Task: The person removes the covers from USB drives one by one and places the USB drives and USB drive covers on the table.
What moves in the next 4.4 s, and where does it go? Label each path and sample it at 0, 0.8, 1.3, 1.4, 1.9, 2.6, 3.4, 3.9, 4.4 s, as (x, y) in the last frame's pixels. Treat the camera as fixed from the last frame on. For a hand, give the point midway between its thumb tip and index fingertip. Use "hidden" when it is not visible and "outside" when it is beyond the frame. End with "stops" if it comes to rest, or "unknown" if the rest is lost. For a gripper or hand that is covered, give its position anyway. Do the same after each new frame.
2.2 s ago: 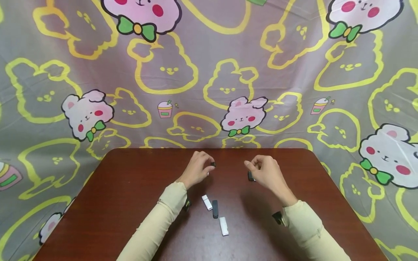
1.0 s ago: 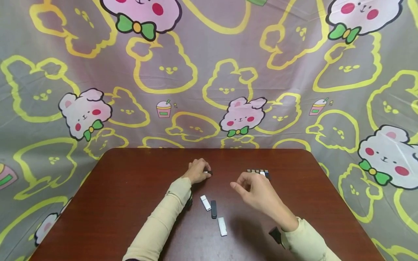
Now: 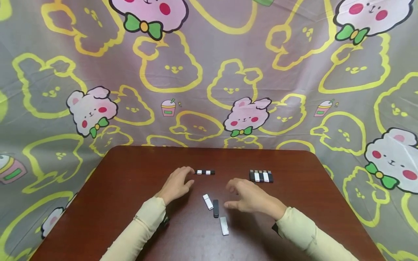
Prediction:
white USB drive: (225, 225) (223, 223) (224, 217) (224, 213) (226, 187) (226, 176) (225, 180) (225, 174) (226, 173)
left hand: (194, 178) (189, 197) (191, 198) (192, 198) (203, 187) (218, 177) (227, 173) stops
right hand: (226, 199) (223, 224) (223, 218) (223, 214) (226, 189) (225, 179) (223, 179) (224, 179) (225, 182)

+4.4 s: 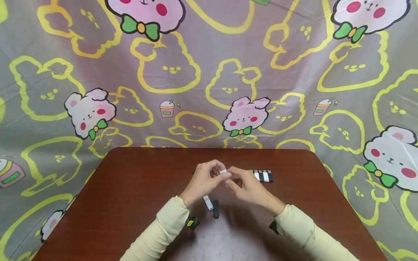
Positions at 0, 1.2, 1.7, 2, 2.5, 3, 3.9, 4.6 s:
white USB drive: (225, 173) (237, 167) (243, 163) (246, 168) (246, 175) stops
white USB drive cover: hidden (212, 166) (215, 165) (215, 168) (215, 172) (216, 171) (221, 167) (219, 173)
left hand: (228, 174) (216, 169) (217, 166) (216, 168) (216, 172) (217, 171) (220, 168) (217, 174)
right hand: (224, 182) (237, 170) (245, 167) (247, 173) (247, 180) (250, 181) (250, 168) (242, 176)

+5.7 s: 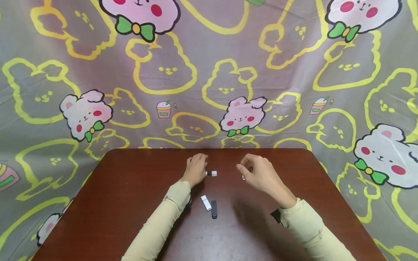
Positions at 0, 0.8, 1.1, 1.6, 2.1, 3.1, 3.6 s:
black USB drive: (214, 210) (214, 210) (214, 210) (214, 209) (215, 200) (220, 174) (223, 174)
left hand: (206, 162) (177, 188) (174, 193) (175, 197) (182, 193) (220, 168) (222, 171)
right hand: (238, 170) (216, 190) (213, 204) (211, 213) (214, 199) (219, 175) (219, 179)

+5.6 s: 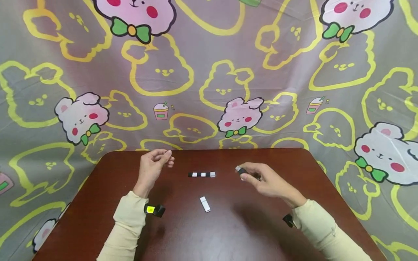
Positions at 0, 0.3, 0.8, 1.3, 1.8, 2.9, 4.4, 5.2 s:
black USB drive: (241, 171) (243, 159) (242, 151) (241, 149) (240, 152) (236, 168) (237, 176) (238, 177)
black USB drive cover: hidden hidden hidden (190, 164) (195, 170) (196, 175) (198, 175) (201, 172)
right hand: (237, 178) (241, 167) (242, 159) (241, 157) (241, 160) (238, 173) (239, 182) (244, 178)

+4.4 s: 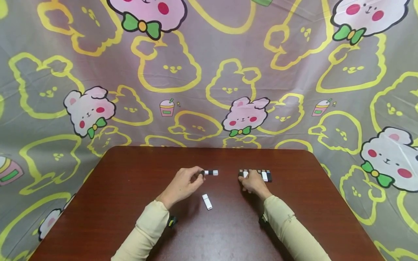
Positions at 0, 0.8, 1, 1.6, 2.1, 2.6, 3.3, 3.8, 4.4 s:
black USB drive cover: (202, 173) (206, 170) (209, 170) (218, 172) (223, 171) (227, 170) (226, 164) (226, 168) (222, 172)
left hand: (203, 178) (205, 175) (205, 175) (213, 174) (220, 176) (226, 173) (227, 166) (226, 170) (224, 173)
right hand: (241, 181) (247, 177) (248, 176) (238, 175) (223, 175) (226, 175) (232, 174) (232, 183) (232, 204)

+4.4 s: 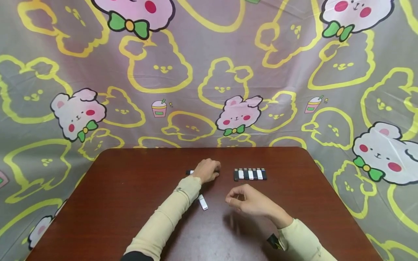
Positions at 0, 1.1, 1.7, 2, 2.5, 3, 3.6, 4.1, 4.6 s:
white USB drive: (202, 202) (202, 202) (202, 202) (202, 202) (202, 203) (202, 197) (209, 181) (214, 175) (216, 174)
left hand: (218, 172) (196, 164) (171, 183) (167, 188) (168, 192) (174, 191) (192, 178) (210, 170) (218, 169)
right hand: (227, 204) (227, 192) (206, 191) (202, 198) (202, 204) (201, 197) (207, 182) (213, 176) (216, 174)

